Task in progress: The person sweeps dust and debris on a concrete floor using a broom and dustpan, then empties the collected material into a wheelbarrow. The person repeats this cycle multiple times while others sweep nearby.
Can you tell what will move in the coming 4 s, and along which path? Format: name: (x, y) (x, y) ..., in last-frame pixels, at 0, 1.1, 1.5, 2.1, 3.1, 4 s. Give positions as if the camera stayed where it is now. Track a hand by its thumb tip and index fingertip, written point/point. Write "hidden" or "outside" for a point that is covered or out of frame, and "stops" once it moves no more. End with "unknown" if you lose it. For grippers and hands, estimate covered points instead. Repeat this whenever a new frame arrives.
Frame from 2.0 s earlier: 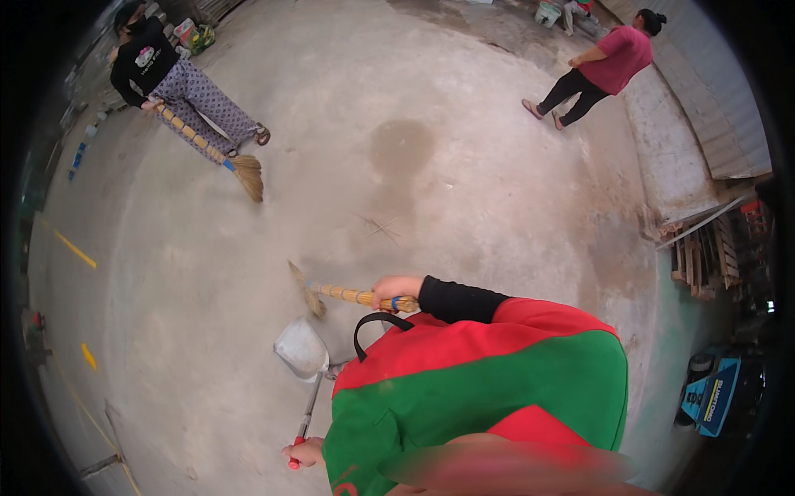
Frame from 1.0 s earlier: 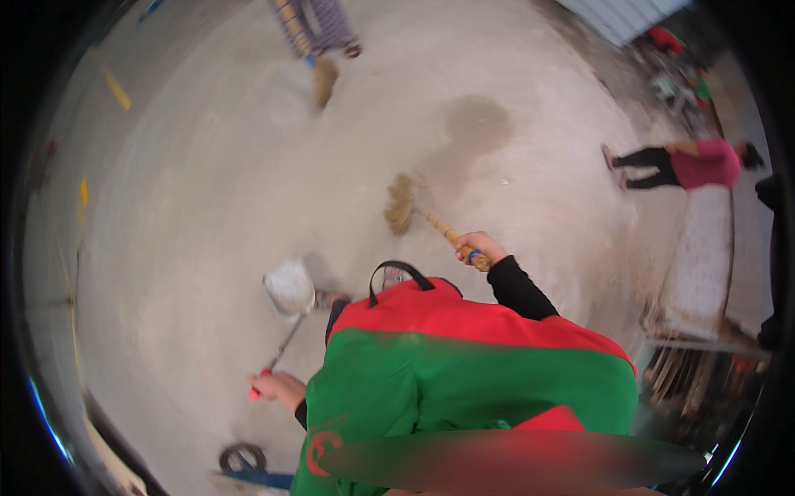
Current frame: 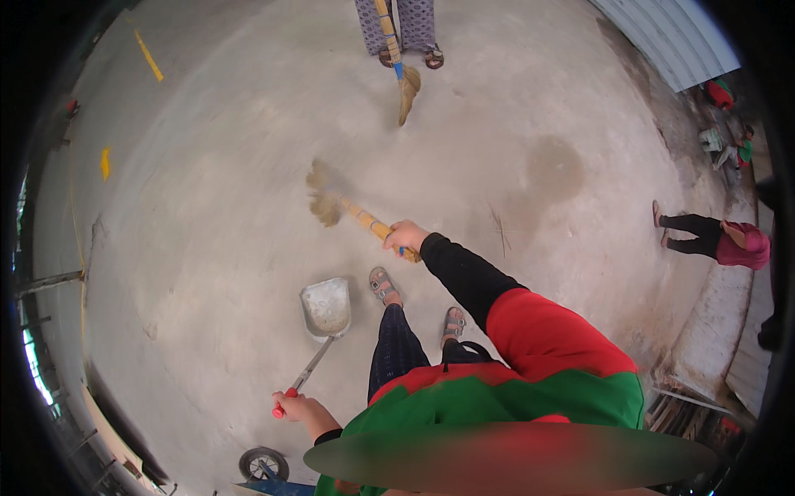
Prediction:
straw broom with blue-banded handle: (355, 212) (471, 337) (499, 339) (493, 415) (488, 409) (392, 384)
long-handled metal dustpan with red grip: (327, 314) (352, 342) (367, 367) (360, 393) (349, 377) (318, 386)
left hand: (274, 391)/(279, 397) (273, 398)/(271, 399) (279, 409)/(279, 409) (291, 403)/(289, 403) (299, 380)/(295, 377) (315, 393)/(310, 390)
right hand: (387, 245)/(394, 244) (469, 398)/(470, 394) (489, 388)/(490, 392) (477, 487)/(481, 473) (462, 442)/(463, 444) (393, 428)/(397, 429)

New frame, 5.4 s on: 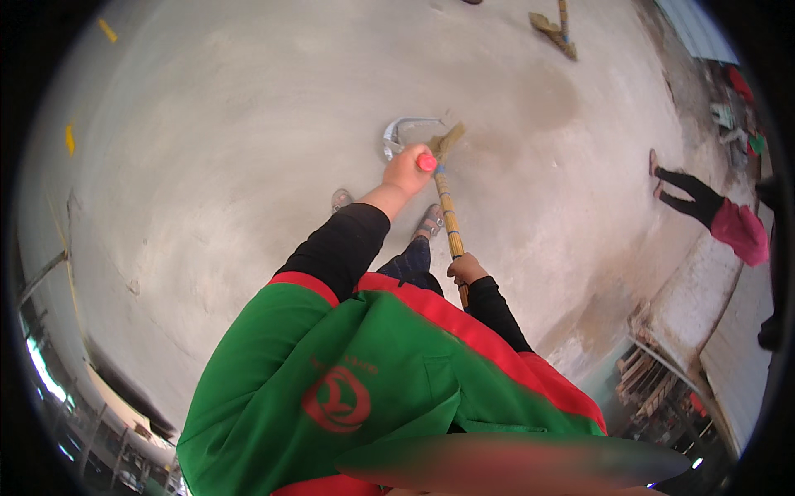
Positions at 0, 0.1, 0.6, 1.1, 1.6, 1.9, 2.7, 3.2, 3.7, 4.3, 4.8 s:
straw broom with blue-banded handle: (445, 196) (452, 198) (511, 215) (433, 203) (521, 195) (469, 193) (516, 174) (475, 152) (478, 209) (437, 180) (447, 154)
long-handled metal dustpan with red grip: (407, 136) (412, 137) (424, 143) (424, 136) (433, 143) (434, 144) (419, 147) (365, 143) (343, 139) (324, 124) (327, 134)
left hand: (433, 163)/(426, 157) (433, 162)/(426, 157) (427, 163)/(420, 158) (427, 162)/(421, 157) (424, 163)/(417, 158) (425, 162)/(418, 158) (337, 160)/(332, 158) (263, 184)/(261, 186) (212, 208)/(216, 214) (215, 220)/(222, 224) (208, 219)/(215, 227)
right hand: (452, 272)/(457, 270) (458, 279)/(464, 276) (489, 247)/(490, 248) (430, 264)/(432, 265) (495, 241)/(495, 244) (454, 246)/(455, 247) (496, 238)/(501, 237) (468, 185)/(465, 192) (473, 265)/(482, 257) (461, 220)/(462, 216) (466, 210)/(471, 197)

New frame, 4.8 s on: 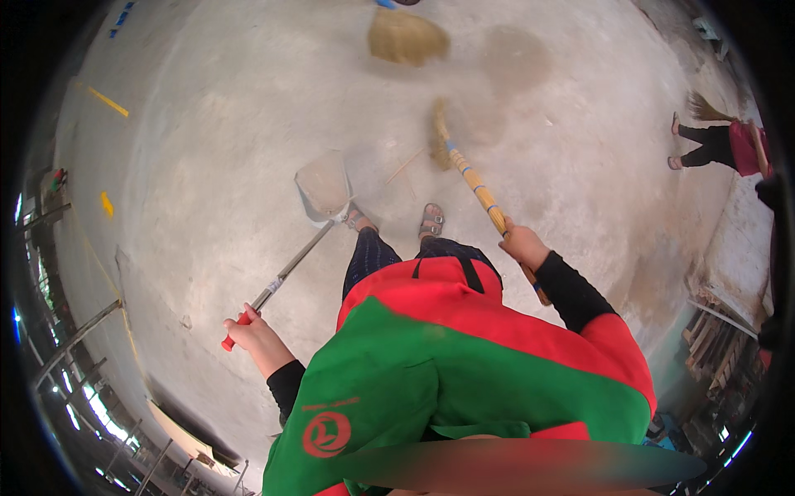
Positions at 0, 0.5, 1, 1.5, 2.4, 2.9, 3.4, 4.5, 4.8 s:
straw broom with blue-banded handle: (471, 177) (429, 171) (479, 177) (546, 165) (414, 259) (515, 243) (480, 161) (571, 276) (544, 261)
long-handled metal dustpan with red grip: (325, 190) (327, 194) (335, 198) (347, 204) (331, 229) (336, 233) (326, 238) (339, 239) (336, 246)
left hand: (224, 320)/(235, 322) (223, 320)/(236, 322) (248, 281)/(250, 283) (274, 241)/(272, 243) (308, 273)/(299, 275) (313, 284)/(299, 277) (314, 292)/(302, 283) (317, 271)/(307, 263) (299, 283)/(287, 276)
right hand: (507, 242)/(510, 224) (476, 215)/(473, 205) (511, 266)/(520, 242) (524, 227)/(527, 226) (449, 340)/(456, 331) (548, 359)/(557, 334) (480, 217)/(485, 216) (559, 357)/(560, 359) (526, 319)/(531, 321)

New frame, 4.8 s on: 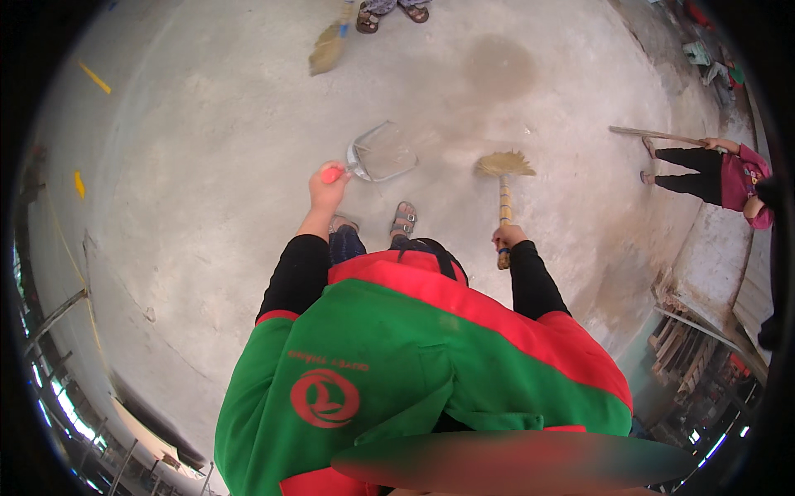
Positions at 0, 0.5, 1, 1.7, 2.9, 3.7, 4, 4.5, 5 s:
straw broom with blue-banded handle: (504, 196) (456, 190) (423, 190) (464, 155) (430, 181) (437, 179) (438, 174) (436, 149) (346, 170)
long-handled metal dustpan with red grip: (379, 154) (382, 152) (369, 146) (374, 152) (371, 151) (373, 153) (366, 146) (348, 195) (257, 292)
left hand: (349, 174)/(342, 169) (362, 183)/(357, 178) (359, 179)/(353, 173) (349, 181)/(343, 176) (349, 172)/(344, 168) (351, 178)/(346, 173) (345, 177)/(341, 177) (297, 204)/(303, 211) (271, 347)/(277, 341)
right hand: (493, 238)/(497, 240) (463, 248)/(468, 246) (486, 255)/(485, 246) (482, 205)/(485, 204) (476, 240)/(478, 231) (474, 235)/(477, 233) (494, 237)/(496, 231) (469, 161)/(474, 163) (357, 148)/(362, 148)

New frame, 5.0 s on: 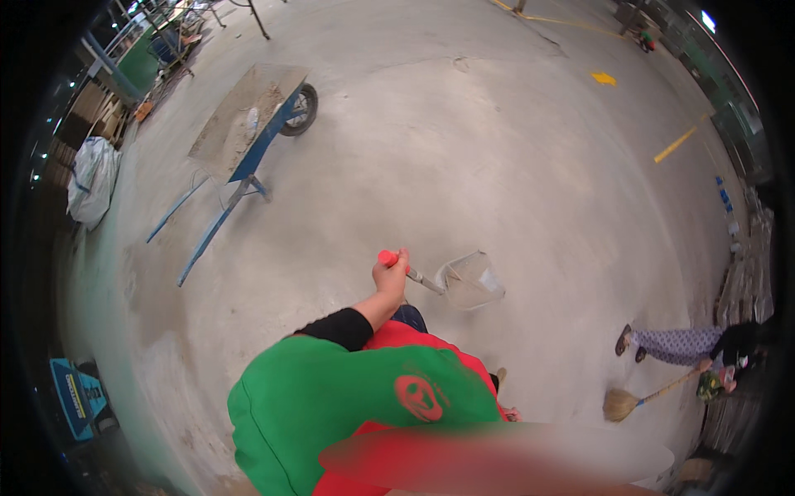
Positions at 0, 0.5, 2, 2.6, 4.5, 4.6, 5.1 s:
straw broom with blue-banded handle: (499, 387) (496, 279) (312, 146) (320, 144) (291, 154) (284, 152) (292, 164)
long-handled metal dustpan with red grip: (467, 281) (363, 145) (208, 111) (240, 101) (178, 76) (177, 83) (173, 85)
left hand: (402, 248)/(403, 257) (239, 182)/(248, 188) (238, 31)/(233, 34) (297, 27)/(297, 27) (216, 33)/(218, 30) (217, 42)/(221, 39) (250, 63)/(257, 61)
right hand: (512, 405)/(510, 409) (516, 285)/(511, 289) (317, 153)/(316, 158) (322, 150)/(320, 154) (293, 161)/(286, 165) (284, 160)/(278, 167) (290, 175)/(286, 180)

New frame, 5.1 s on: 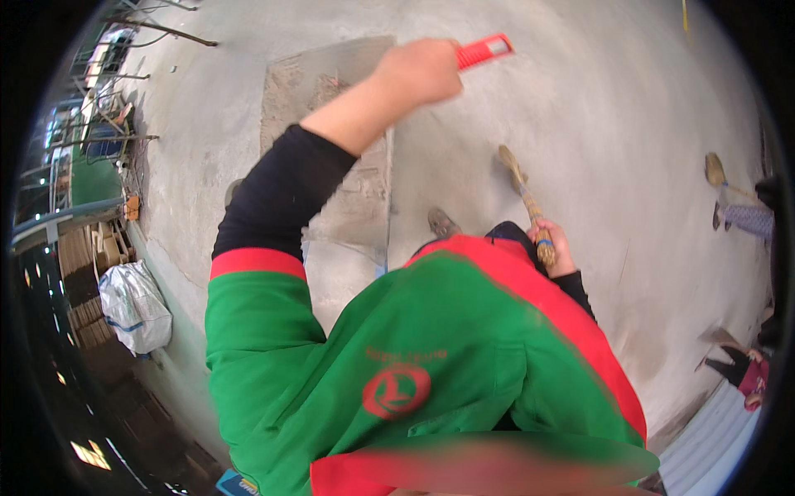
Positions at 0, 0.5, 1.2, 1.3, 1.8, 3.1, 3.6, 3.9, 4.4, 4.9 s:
straw broom with blue-banded handle: (529, 202) (575, 219) (646, 271) (644, 269) (658, 293) (654, 351) (678, 315) (671, 323) (666, 372) (660, 359)
long-handled metal dustpan with red grip: (238, 192) (574, 184) (707, 229) (695, 220) (662, 231) (680, 251) (689, 262) (690, 260) (688, 270) (696, 301)
right hand: (541, 221)/(538, 228) (579, 236)/(577, 239) (644, 271)/(638, 272) (642, 271)/(636, 274) (638, 304)/(634, 301) (634, 360)/(632, 363) (655, 335)/(652, 334) (648, 339)/(645, 342) (643, 378)/(641, 383) (636, 388)/(634, 387)

